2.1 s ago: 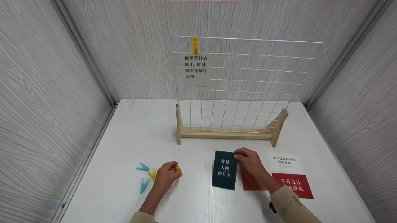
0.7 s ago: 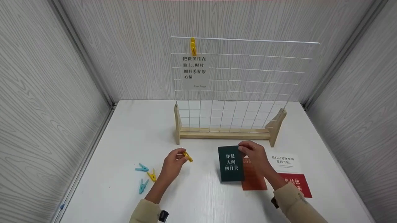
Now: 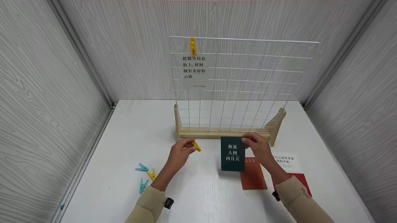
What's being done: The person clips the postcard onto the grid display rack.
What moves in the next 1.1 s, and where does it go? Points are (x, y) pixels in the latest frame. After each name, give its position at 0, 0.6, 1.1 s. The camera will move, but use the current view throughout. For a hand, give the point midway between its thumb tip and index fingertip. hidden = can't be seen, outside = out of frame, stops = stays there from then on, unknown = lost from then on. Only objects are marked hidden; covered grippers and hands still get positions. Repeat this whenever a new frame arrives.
dark green postcard: (233, 154) (235, 141) (236, 127)
yellow clothespin: (197, 147) (203, 131) (209, 113)
left hand: (193, 141) (199, 126) (204, 109)
right hand: (239, 134) (243, 122) (245, 110)

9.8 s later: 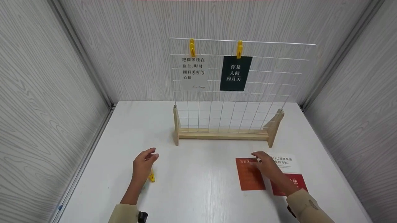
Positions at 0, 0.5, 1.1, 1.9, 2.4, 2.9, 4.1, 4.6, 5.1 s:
orange postcard: (250, 174) (250, 174) (250, 174) (250, 175) (247, 173) (247, 173) (249, 170) (246, 166) (250, 163)
yellow clothespin: (151, 177) (151, 177) (153, 178) (157, 171) (158, 168) (161, 170) (172, 165) (176, 162) (182, 157)
left hand: (154, 148) (147, 159) (151, 166) (156, 166) (159, 163) (163, 162) (169, 160) (173, 156) (180, 152)
right hand: (248, 154) (247, 160) (247, 161) (249, 160) (249, 158) (249, 157) (254, 149) (256, 149) (258, 146)

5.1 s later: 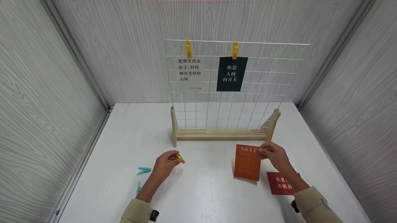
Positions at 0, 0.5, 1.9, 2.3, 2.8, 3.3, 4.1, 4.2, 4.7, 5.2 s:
orange postcard: (247, 163) (252, 156) (269, 118) (271, 110) (273, 100) (271, 88) (271, 79) stops
yellow clothespin: (181, 159) (188, 153) (220, 108) (230, 95) (242, 82) (260, 69) (268, 55) stops
left hand: (178, 153) (185, 149) (217, 101) (226, 89) (238, 74) (256, 61) (266, 48) (266, 47) (267, 45) (269, 45)
right hand: (256, 145) (261, 139) (281, 104) (284, 94) (286, 82) (285, 71) (285, 59) stops

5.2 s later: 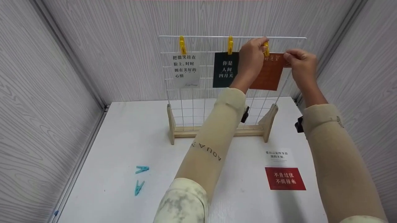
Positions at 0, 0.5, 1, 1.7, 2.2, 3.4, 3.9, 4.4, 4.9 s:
yellow clothespin: (266, 48) (266, 48) (268, 47) (269, 45) (271, 42) (271, 46) (275, 47) stops
left hand: (265, 39) (265, 38) (268, 37) (270, 37) (271, 41) (271, 38) (275, 38) stops

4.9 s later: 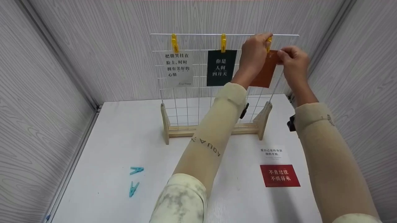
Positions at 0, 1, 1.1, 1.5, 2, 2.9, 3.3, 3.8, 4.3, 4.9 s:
left hand: (269, 34) (272, 36) (272, 37) (273, 39) (272, 39) (274, 38) (265, 39) (243, 66) (216, 98) (182, 127)
right hand: (275, 49) (276, 48) (275, 48) (276, 49) (276, 49) (277, 55) (276, 62) (277, 82) (285, 106) (291, 129)

